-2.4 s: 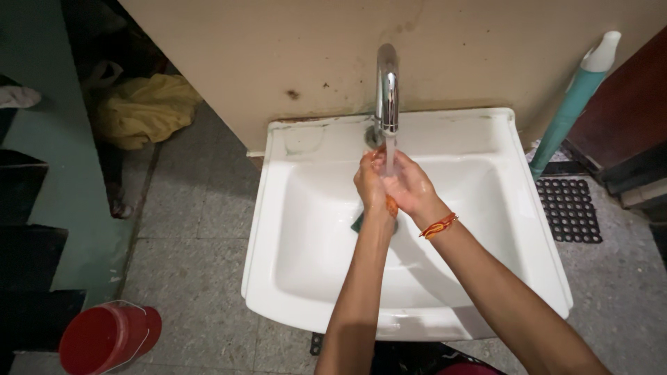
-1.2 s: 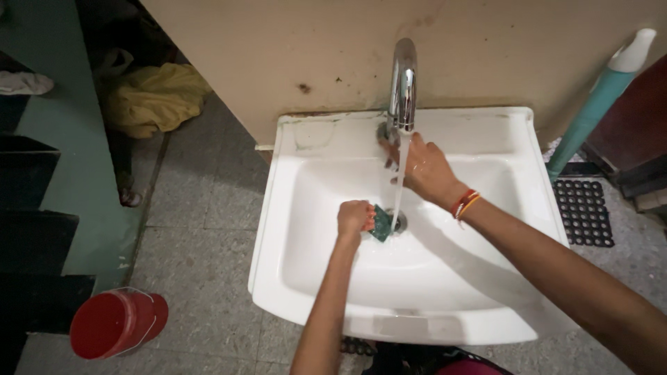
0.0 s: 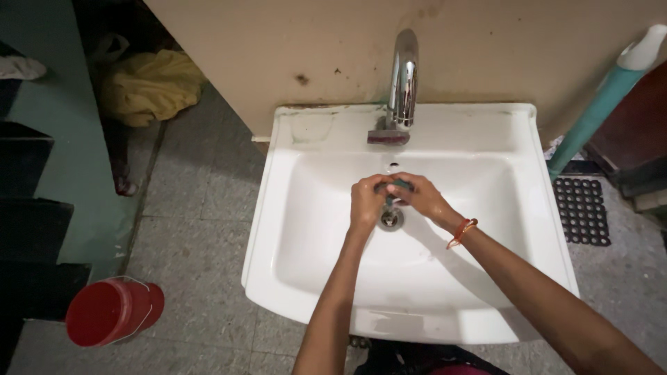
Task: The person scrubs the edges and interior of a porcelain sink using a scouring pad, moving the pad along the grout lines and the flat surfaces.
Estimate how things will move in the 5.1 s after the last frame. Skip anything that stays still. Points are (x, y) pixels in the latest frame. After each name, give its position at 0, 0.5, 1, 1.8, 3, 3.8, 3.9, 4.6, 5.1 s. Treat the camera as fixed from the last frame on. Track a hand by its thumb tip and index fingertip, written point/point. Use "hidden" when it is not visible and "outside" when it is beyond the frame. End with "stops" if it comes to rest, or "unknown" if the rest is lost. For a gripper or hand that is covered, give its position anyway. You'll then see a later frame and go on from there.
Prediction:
green scouring pad: (394, 192) (396, 200) (395, 201) (292, 214) (292, 197) (298, 189) (304, 194) (307, 194) (297, 186)
left hand: (387, 189)/(390, 181) (382, 198)/(391, 191) (381, 199)/(386, 195) (280, 199)/(262, 188) stops
right hand: (390, 188)/(386, 180) (394, 196)/(391, 195) (391, 200)/(390, 196) (297, 213)/(302, 218) (301, 193)/(304, 197) (312, 171)/(310, 177) (314, 178)/(315, 181) (316, 182)/(317, 188) (307, 175)/(307, 177)

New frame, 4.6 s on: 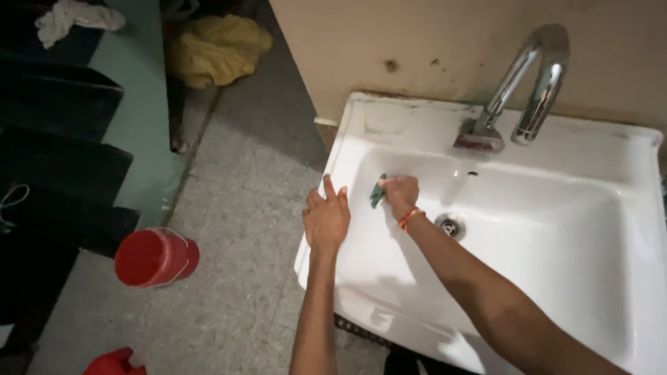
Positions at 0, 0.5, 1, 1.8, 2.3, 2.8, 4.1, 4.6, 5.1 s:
green scouring pad: (377, 192) (371, 182) (365, 177) (374, 171) (363, 141) (378, 174) (396, 98) (382, 115) (369, 117)
right hand: (381, 179)/(382, 186) (375, 170)/(374, 173) (368, 165)/(368, 169) (374, 165)/(377, 169) (369, 141)/(363, 137) (382, 168)/(379, 168) (410, 106)/(403, 101) (390, 115)/(387, 114) (373, 117)/(375, 115)

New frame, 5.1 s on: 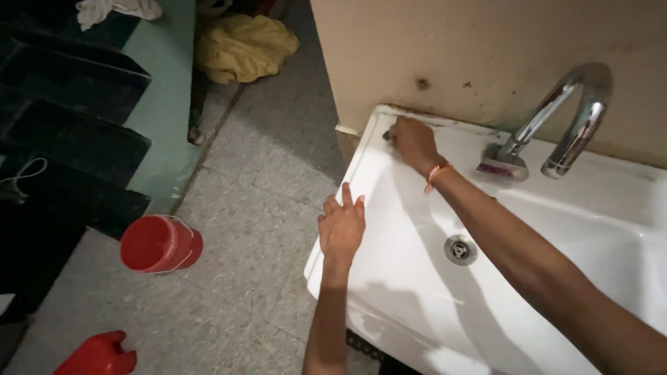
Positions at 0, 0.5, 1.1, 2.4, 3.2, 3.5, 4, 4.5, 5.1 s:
green scouring pad: (389, 135) (388, 150) (385, 134) (403, 154) (361, 160) (360, 160) (346, 186) (360, 149) (376, 106)
left hand: (361, 201)/(342, 185) (362, 202)/(343, 186) (360, 201)/(343, 186) (362, 201)/(345, 185) (362, 203)/(345, 187) (357, 200)/(335, 187) (325, 201)/(309, 188) stops
right hand: (394, 136)/(395, 134) (397, 151)/(400, 151) (393, 136)/(390, 136) (419, 152)/(414, 158) (376, 162)/(366, 161) (367, 163)/(358, 164) (355, 186)/(344, 188) (369, 124)/(367, 120) (373, 127)/(367, 123)

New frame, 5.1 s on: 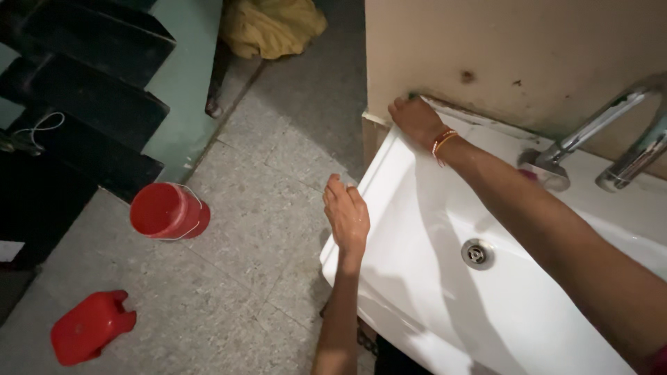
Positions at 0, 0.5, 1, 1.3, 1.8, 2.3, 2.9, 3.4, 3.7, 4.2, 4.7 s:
green scouring pad: (413, 97) (368, 181) (388, 146) (349, 227) (329, 251) (313, 283) (322, 255) (336, 269) (355, 234) (369, 265) (380, 267)
left hand: (351, 187)/(339, 177) (351, 185)/(340, 175) (340, 184)/(338, 177) (344, 182)/(355, 188) (304, 185)/(320, 198) (298, 191)/(316, 203) (305, 201)/(324, 217) (326, 212)/(346, 226) (340, 217)/(348, 228) (339, 210)/(331, 227) (339, 209)/(331, 226)
right hand: (406, 118)/(401, 113) (380, 183)/(370, 176) (402, 143)/(388, 136) (367, 224)/(347, 219) (354, 249)/(333, 243) (328, 286)/(319, 285) (342, 258)/(323, 258) (346, 274)/(336, 271) (369, 240)/(358, 239) (374, 263)/(373, 261) (377, 264)/(378, 260)

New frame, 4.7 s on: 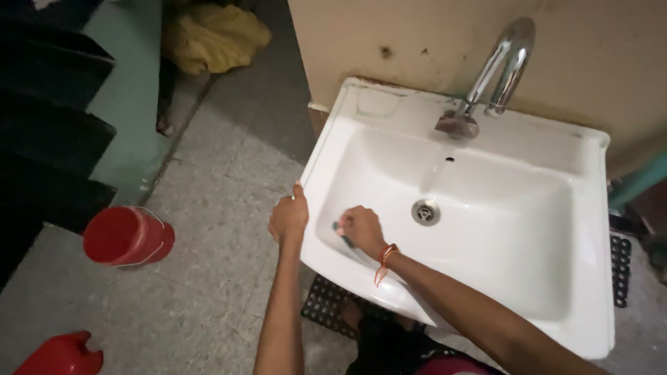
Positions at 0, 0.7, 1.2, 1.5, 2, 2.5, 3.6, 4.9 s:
green scouring pad: (342, 233) (333, 228) (335, 234) (341, 232) (350, 244) (443, 203) (412, 215) (386, 194)
right hand: (339, 231)/(340, 227) (334, 230)/(336, 226) (329, 227)/(329, 228) (332, 229)/(334, 226) (345, 237)/(345, 235) (443, 206)/(441, 204) (418, 218)/(419, 220) (391, 213)/(382, 200)

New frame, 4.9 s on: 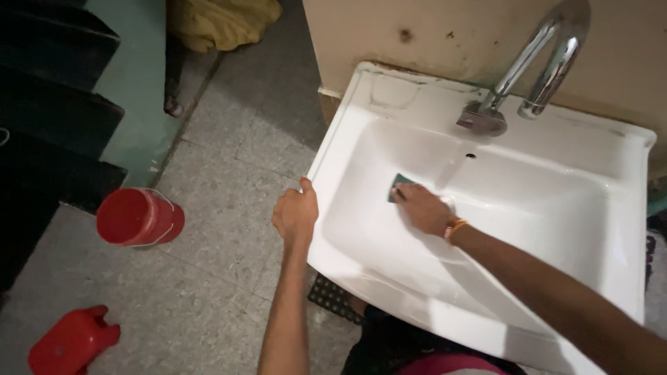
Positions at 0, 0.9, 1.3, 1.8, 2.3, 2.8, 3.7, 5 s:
green scouring pad: (399, 187) (374, 200) (396, 252) (374, 240) (423, 242) (503, 221) (414, 173) (549, 248)
left hand: (303, 177)/(297, 199) (303, 180)/(300, 199) (302, 177)/(300, 197) (303, 176)/(298, 196) (299, 178)/(293, 198) (299, 179)/(293, 198) (301, 180)/(296, 200) (319, 175)/(296, 175)
right hand: (404, 208)/(395, 194) (380, 219)/(373, 204) (412, 266)/(392, 256) (403, 260)/(369, 243) (442, 259)/(422, 250) (518, 237)/(510, 235) (415, 194)/(417, 187) (552, 242)/(551, 243)

